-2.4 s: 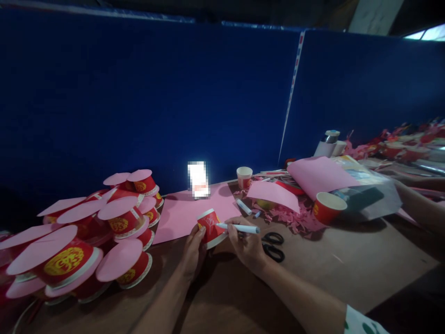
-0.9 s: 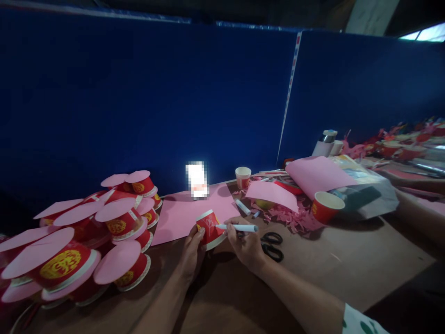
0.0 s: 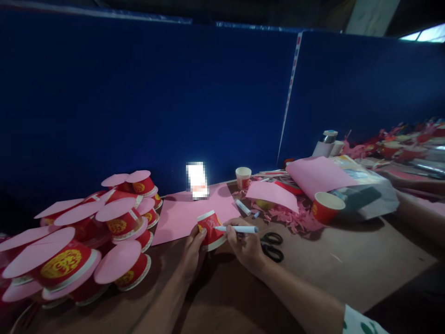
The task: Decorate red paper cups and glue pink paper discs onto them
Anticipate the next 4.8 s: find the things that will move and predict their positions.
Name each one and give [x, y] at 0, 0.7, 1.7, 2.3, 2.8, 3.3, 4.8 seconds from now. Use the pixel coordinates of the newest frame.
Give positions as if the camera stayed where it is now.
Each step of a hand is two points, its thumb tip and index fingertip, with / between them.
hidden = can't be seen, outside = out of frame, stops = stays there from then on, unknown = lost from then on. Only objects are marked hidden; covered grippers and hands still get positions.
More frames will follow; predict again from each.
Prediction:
red paper cup with gold emblem: [211, 231] [209, 228] [204, 229] [204, 226] [203, 223] hidden [207, 224]
white marker pen: [237, 229] [242, 224] [228, 232] [231, 230] [236, 229] [234, 236] [233, 232]
left hand: [208, 229]/[210, 227] [202, 226]/[209, 223] [195, 227]/[204, 221] [214, 235]/[207, 220] [211, 231]/[204, 220] unknown
right hand: [228, 229]/[225, 230] [234, 220]/[229, 218] [220, 235]/[216, 232] [227, 230]/[220, 221] [228, 228]/[222, 219] [226, 232]/[220, 225] [226, 231]/[220, 225]

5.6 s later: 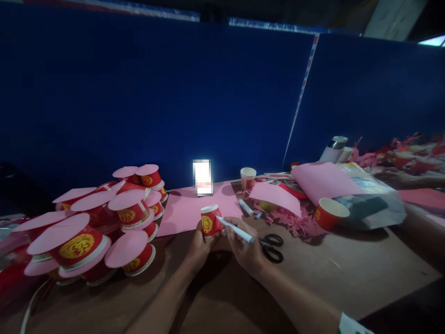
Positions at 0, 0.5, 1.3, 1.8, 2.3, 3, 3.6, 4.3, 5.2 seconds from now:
left hand: [221, 231]/[213, 219] [223, 232]/[215, 219] [222, 231]/[214, 219] [221, 231]/[214, 220] [220, 230]/[213, 220] [214, 229]/[208, 217] [214, 226]/[202, 215] [217, 231]/[206, 214] [216, 231]/[203, 216]
right hand: [230, 228]/[224, 223] [230, 228]/[224, 222] [230, 228]/[223, 222] [229, 229]/[224, 222] [231, 227]/[225, 222] [234, 222]/[229, 212] [229, 227]/[223, 216] [231, 222]/[227, 211] [227, 228]/[221, 219]

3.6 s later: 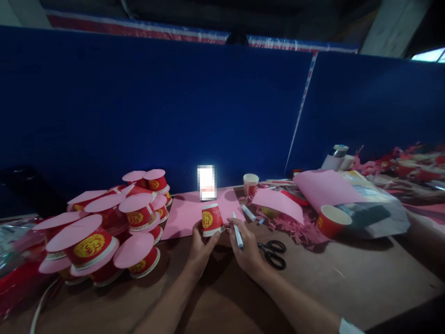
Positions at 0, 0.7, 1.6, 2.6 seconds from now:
red paper cup with gold emblem: [211, 219] [219, 218] [214, 226] [205, 253]
white marker pen: [237, 232] [240, 228] [236, 232] [227, 236]
left hand: [218, 230]/[206, 219] [221, 235]/[211, 218] [220, 235]/[208, 220] [204, 284]/[189, 253]
right hand: [233, 231]/[227, 220] [234, 226]/[230, 216] [230, 232]/[225, 223] [234, 243]/[223, 222]

